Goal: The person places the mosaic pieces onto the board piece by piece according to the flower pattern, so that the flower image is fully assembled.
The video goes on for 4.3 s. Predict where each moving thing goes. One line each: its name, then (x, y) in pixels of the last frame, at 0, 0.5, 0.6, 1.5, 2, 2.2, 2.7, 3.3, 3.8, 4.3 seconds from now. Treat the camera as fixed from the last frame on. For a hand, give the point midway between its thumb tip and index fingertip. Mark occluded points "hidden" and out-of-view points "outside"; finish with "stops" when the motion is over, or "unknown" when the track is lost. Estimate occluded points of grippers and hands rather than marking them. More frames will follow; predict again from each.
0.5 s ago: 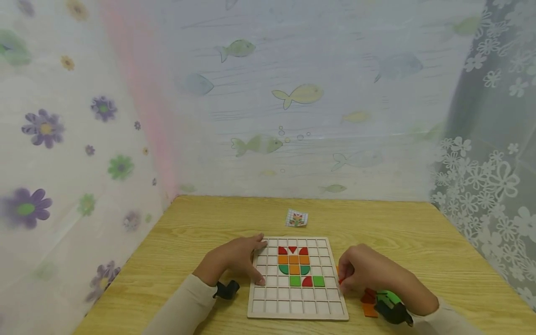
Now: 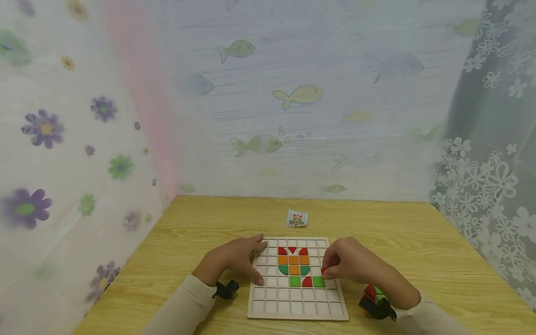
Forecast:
red quarter-circle mosaic piece: (324, 271) (308, 271) (306, 271) (285, 277) stops
right hand: (321, 275) (305, 271) (303, 271) (282, 276) (281, 278) (282, 279) (281, 281) (281, 280) (302, 272) (327, 269)

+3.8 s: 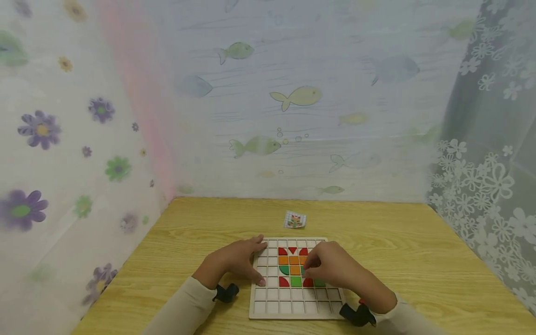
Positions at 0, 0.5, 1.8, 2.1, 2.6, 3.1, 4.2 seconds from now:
light green square mosaic piece: (377, 289) (377, 289) (377, 288) (378, 288) (370, 282) (354, 275) (306, 275)
right hand: (301, 273) (325, 270) (372, 288) (375, 288) (365, 283) (348, 276) (301, 276)

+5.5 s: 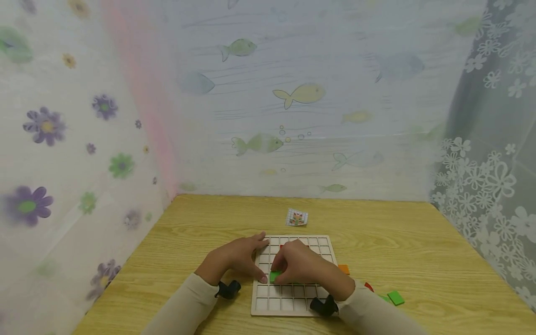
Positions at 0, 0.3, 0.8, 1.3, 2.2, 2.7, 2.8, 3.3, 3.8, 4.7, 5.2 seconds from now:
right hand: (271, 278) (270, 279) (271, 280) (270, 281) (293, 273) (315, 266) (320, 265) (339, 269) (344, 270) stops

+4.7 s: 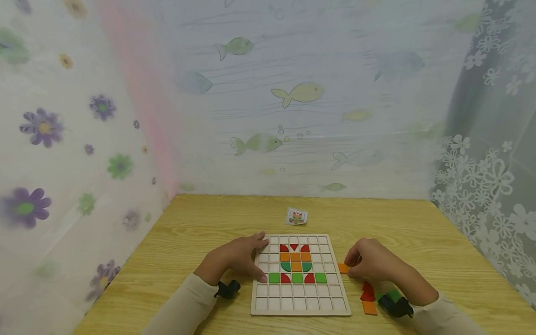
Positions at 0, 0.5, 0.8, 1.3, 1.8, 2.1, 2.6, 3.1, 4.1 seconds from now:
orange square mosaic piece: (343, 268) (345, 267) (346, 266) (339, 269) (330, 273) (327, 275) (318, 284) (313, 289) (311, 290)
right hand: (344, 270) (347, 270) (347, 269) (340, 271) (331, 274) (327, 277) (319, 286) (314, 289) (312, 291)

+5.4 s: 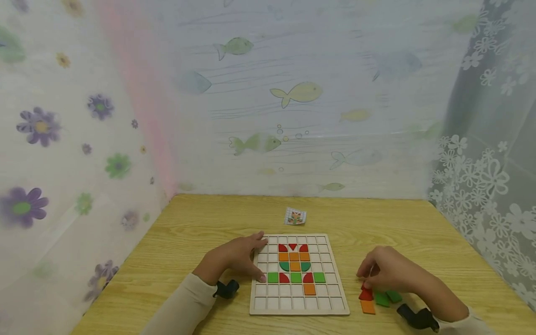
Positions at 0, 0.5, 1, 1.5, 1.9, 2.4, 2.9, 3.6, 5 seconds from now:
red quarter-circle mosaic piece: (366, 288) (367, 287) (368, 285) (359, 280) (345, 280) (333, 283) (326, 286) (324, 289) (321, 289)
right hand: (357, 282) (365, 288) (367, 287) (356, 279) (343, 279) (332, 281) (324, 284) (321, 286) (320, 286)

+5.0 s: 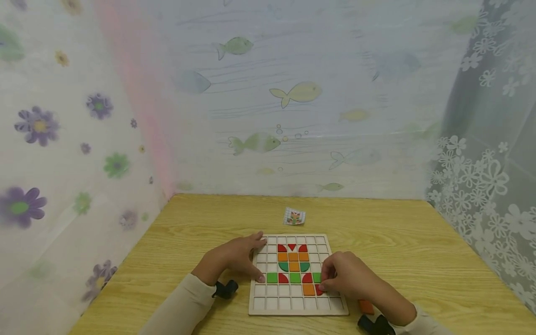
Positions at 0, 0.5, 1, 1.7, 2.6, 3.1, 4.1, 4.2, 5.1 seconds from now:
light green square mosaic piece: (380, 299) (380, 299) (380, 299) (380, 299) (381, 299) (378, 295) (355, 287) (351, 286) (332, 287)
right hand: (319, 286) (321, 285) (322, 282) (344, 281) (381, 300) (380, 297) (354, 288) (352, 288) (332, 287)

